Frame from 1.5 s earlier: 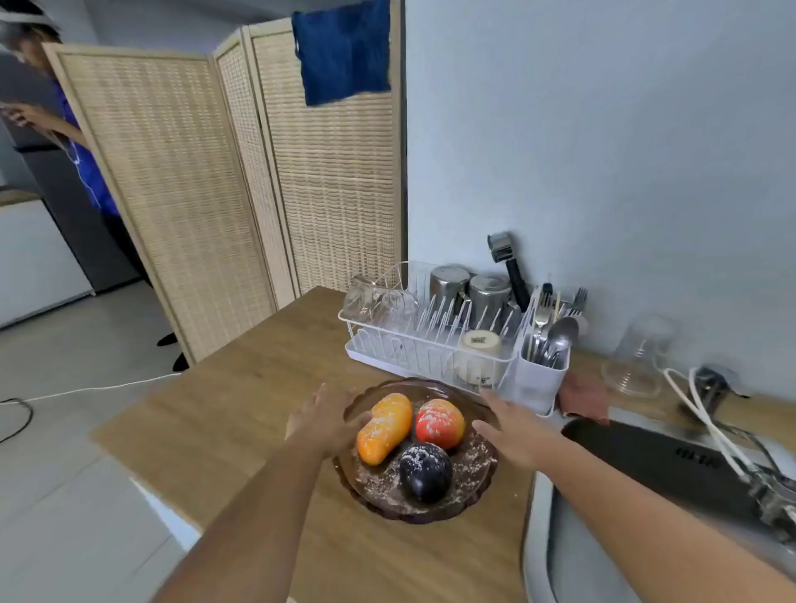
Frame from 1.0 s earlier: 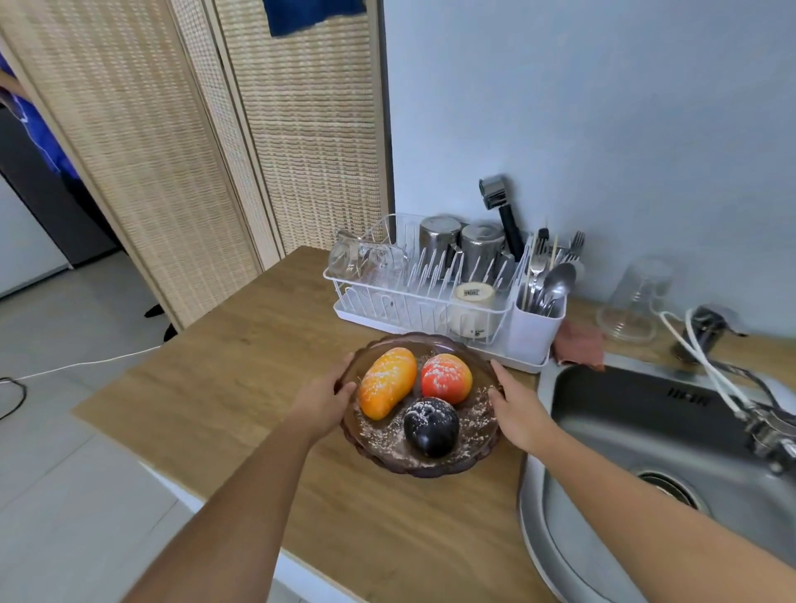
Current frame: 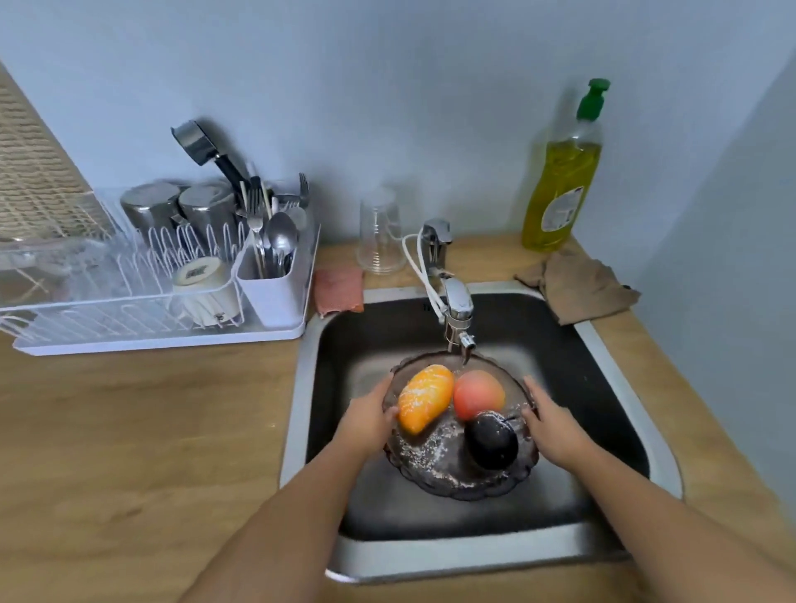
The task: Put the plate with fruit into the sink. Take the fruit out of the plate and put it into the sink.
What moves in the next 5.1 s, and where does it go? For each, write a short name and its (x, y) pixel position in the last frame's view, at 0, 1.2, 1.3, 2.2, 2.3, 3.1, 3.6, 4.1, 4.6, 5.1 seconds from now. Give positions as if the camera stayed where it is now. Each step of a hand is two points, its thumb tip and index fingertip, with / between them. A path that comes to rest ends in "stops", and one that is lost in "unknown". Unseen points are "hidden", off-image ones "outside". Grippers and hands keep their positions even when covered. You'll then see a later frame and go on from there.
brown scalloped glass plate: (460, 426) (441, 417) stops
yellow-orange mango: (424, 398) (411, 384) (411, 384) (411, 384) (411, 384) (422, 390) (416, 390) (486, 397) (548, 449) (550, 439)
red-yellow peach: (478, 395) (459, 393) (459, 394) (526, 392) (526, 393) (538, 393) stops
dark purple plum: (490, 440) (434, 438) (436, 440) (501, 344) (505, 349) (505, 363) stops
left hand: (396, 405)/(388, 370) (440, 463)/(428, 410) (441, 464)/(430, 413) (504, 367)/(500, 324) (506, 371)/(504, 330) (426, 397)/(412, 353) (409, 429)/(400, 378) (473, 436)/(476, 377) (531, 485)/(536, 427) (495, 428)/(491, 408)
right hand: (522, 408)/(525, 375) (470, 415)/(453, 366) (468, 416)/(454, 367) (525, 407)/(537, 366) (526, 408)/(536, 367) (464, 407)/(461, 370) (433, 411)/(425, 359) (497, 427)/(506, 365) (564, 479)/(566, 423) (555, 426)/(549, 387)

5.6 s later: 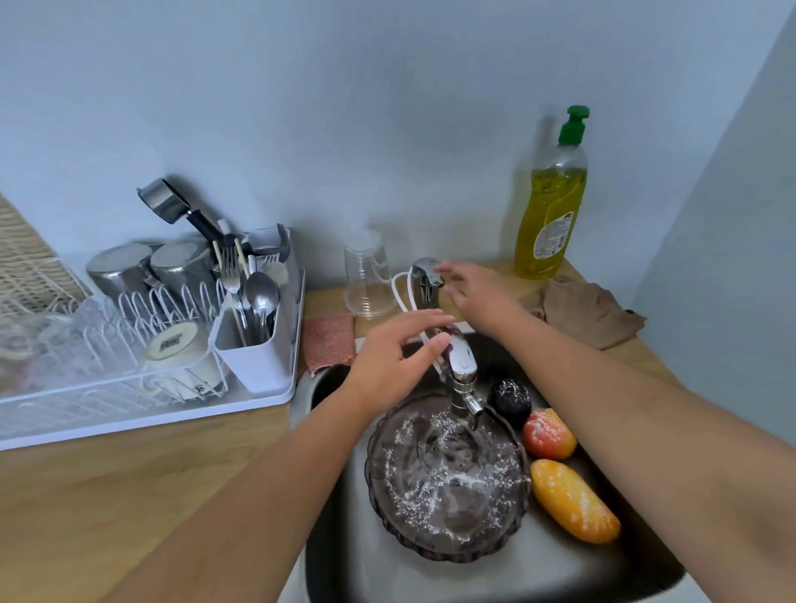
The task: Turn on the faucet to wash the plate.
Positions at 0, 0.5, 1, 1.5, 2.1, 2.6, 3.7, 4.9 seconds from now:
brown scalloped glass plate: (448, 477) (448, 477) (448, 477) (445, 474) (427, 464) (419, 480) (438, 461) (427, 490)
left hand: (443, 335)/(454, 319) (447, 328)/(457, 316) (434, 328)/(432, 302) (415, 507)/(398, 464) (371, 441)/(387, 404) (346, 432)/(369, 391) (365, 447)/(363, 400) (361, 453)/(365, 405)
right hand: (447, 287)/(432, 272) (430, 275)/(434, 271) (465, 289)/(463, 268) (477, 456)/(485, 412) (443, 528)/(444, 508) (417, 461)/(405, 413) (417, 430)/(424, 392) (385, 433)/(387, 385)

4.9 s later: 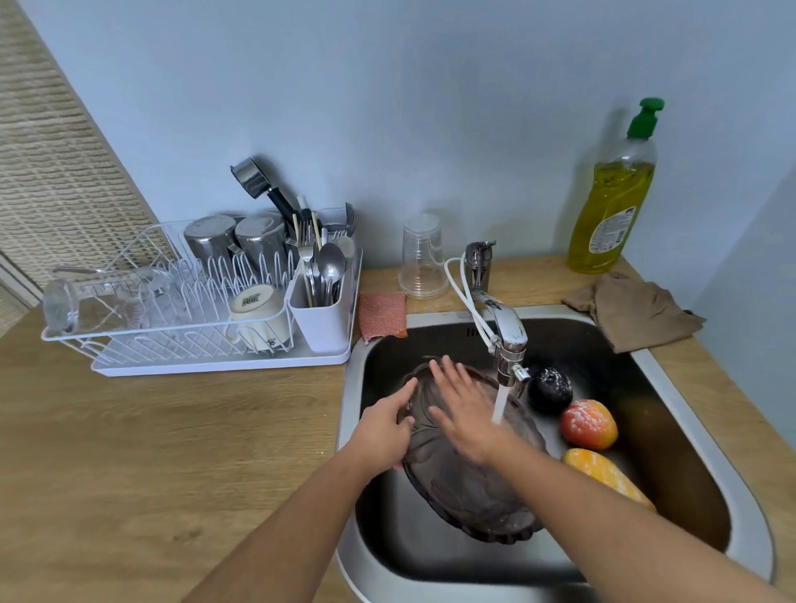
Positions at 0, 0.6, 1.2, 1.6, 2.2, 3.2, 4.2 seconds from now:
brown scalloped glass plate: (470, 450) (445, 405) (438, 411) (468, 420) (447, 425) (466, 452) (473, 435)
left hand: (411, 413)/(416, 372) (395, 383)/(409, 330) (385, 378)/(395, 336) (398, 386)/(405, 349) (389, 391)/(397, 351) (406, 406)/(412, 365) (402, 399)/(409, 365)
right hand: (432, 400)/(437, 357) (435, 481)/(422, 461) (447, 468)/(435, 436) (423, 454)/(416, 405) (470, 468)/(457, 429) (431, 384)/(434, 339) (507, 412)/(507, 383)

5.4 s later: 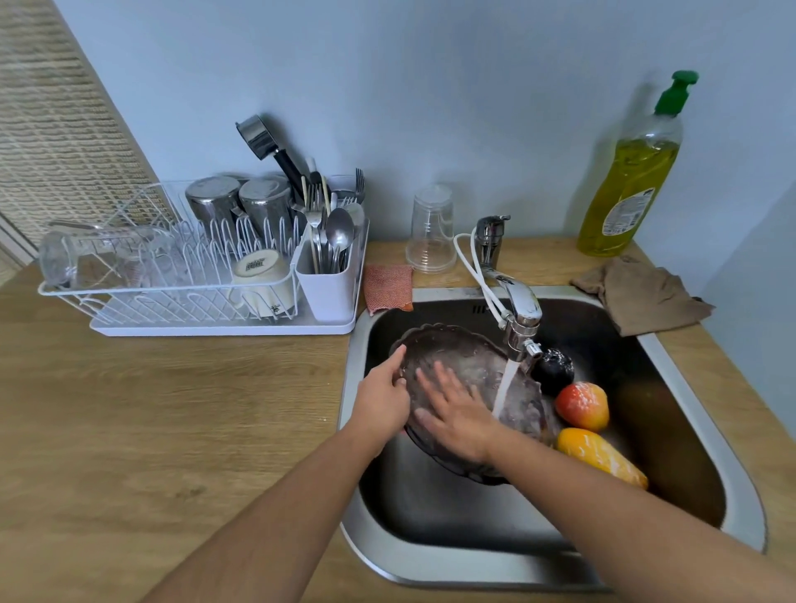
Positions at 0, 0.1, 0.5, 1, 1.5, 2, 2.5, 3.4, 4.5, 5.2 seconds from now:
brown scalloped glass plate: (470, 403) (462, 403) (467, 401) (470, 421) (476, 399) (501, 391) (514, 402) (513, 427) (506, 430) (541, 380)
left hand: (399, 375)/(403, 341) (391, 376)/(394, 341) (392, 376)/(397, 337) (400, 390)/(405, 352) (402, 382)/(403, 340) (561, 437)/(541, 404) (533, 425)/(508, 395) (484, 370)/(467, 325) (537, 429)/(514, 382) (543, 434)/(537, 410)
right hand: (416, 410)/(417, 369) (431, 438)/(422, 393) (434, 404)/(438, 367) (445, 370)/(457, 324) (526, 400)/(551, 355) (567, 400)/(556, 377) (580, 406)/(567, 387) (587, 422)/(566, 395) (577, 432)/(560, 401) (602, 395)/(599, 365)

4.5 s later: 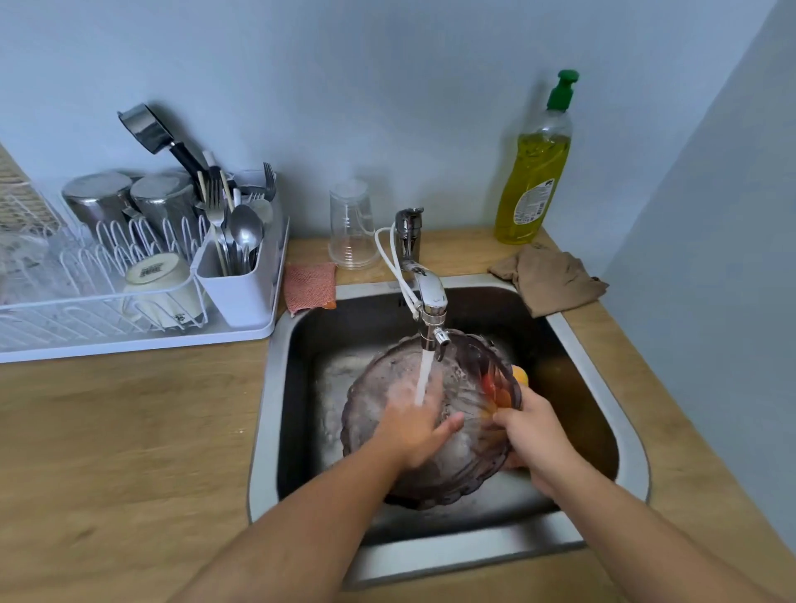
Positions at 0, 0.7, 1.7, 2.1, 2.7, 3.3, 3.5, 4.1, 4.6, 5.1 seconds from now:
brown scalloped glass plate: (430, 419) (462, 366) (444, 434) (437, 420) (430, 404) (439, 395) (418, 407) (439, 385) (395, 385) (355, 377)
left hand: (461, 414)/(439, 371) (462, 419)/(461, 396) (434, 381)/(407, 347) (444, 401)/(430, 353) (419, 394)/(398, 346) (402, 436)/(385, 388) (394, 394)/(373, 349) (403, 439)/(395, 419) (342, 417)/(338, 362) (315, 389)/(321, 308)
right hand: (494, 413)/(478, 385) (515, 374)/(512, 347) (510, 429)/(490, 394) (505, 418)/(488, 382) (486, 411)/(474, 377) (493, 380)/(486, 355) (474, 397)/(467, 373) (485, 389)/(494, 365) (434, 428)/(444, 410) (353, 466)/(382, 422)

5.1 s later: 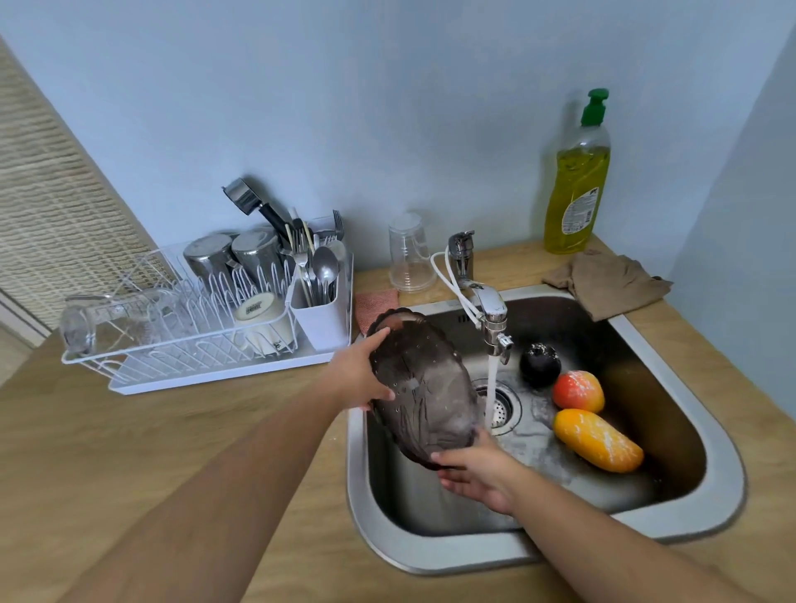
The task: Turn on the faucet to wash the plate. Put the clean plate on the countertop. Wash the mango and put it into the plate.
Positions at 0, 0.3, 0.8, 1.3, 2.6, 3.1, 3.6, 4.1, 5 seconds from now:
brown scalloped glass plate: (422, 389) (400, 364) (391, 362) (387, 366) (264, 432) (230, 457) stops
yellow-orange mango: (598, 440) (598, 440) (598, 440) (598, 440) (598, 440) (598, 440) (585, 432) (560, 418) (472, 397)
left hand: (392, 396)/(390, 325) (360, 365)/(378, 288) (352, 350)/(399, 278) (360, 352)/(397, 272) (200, 504)/(160, 475) (344, 422)/(334, 390) (573, 432)/(546, 398) (551, 413)/(538, 398) (472, 385)/(465, 372)
right hand: (431, 468)/(452, 428) (413, 453)/(446, 398) (392, 462)/(430, 395) (387, 463)/(427, 403) (304, 405)/(298, 369) (407, 425)/(395, 430) (591, 447)/(610, 417) (571, 447)/(571, 399) (492, 371)/(487, 390)

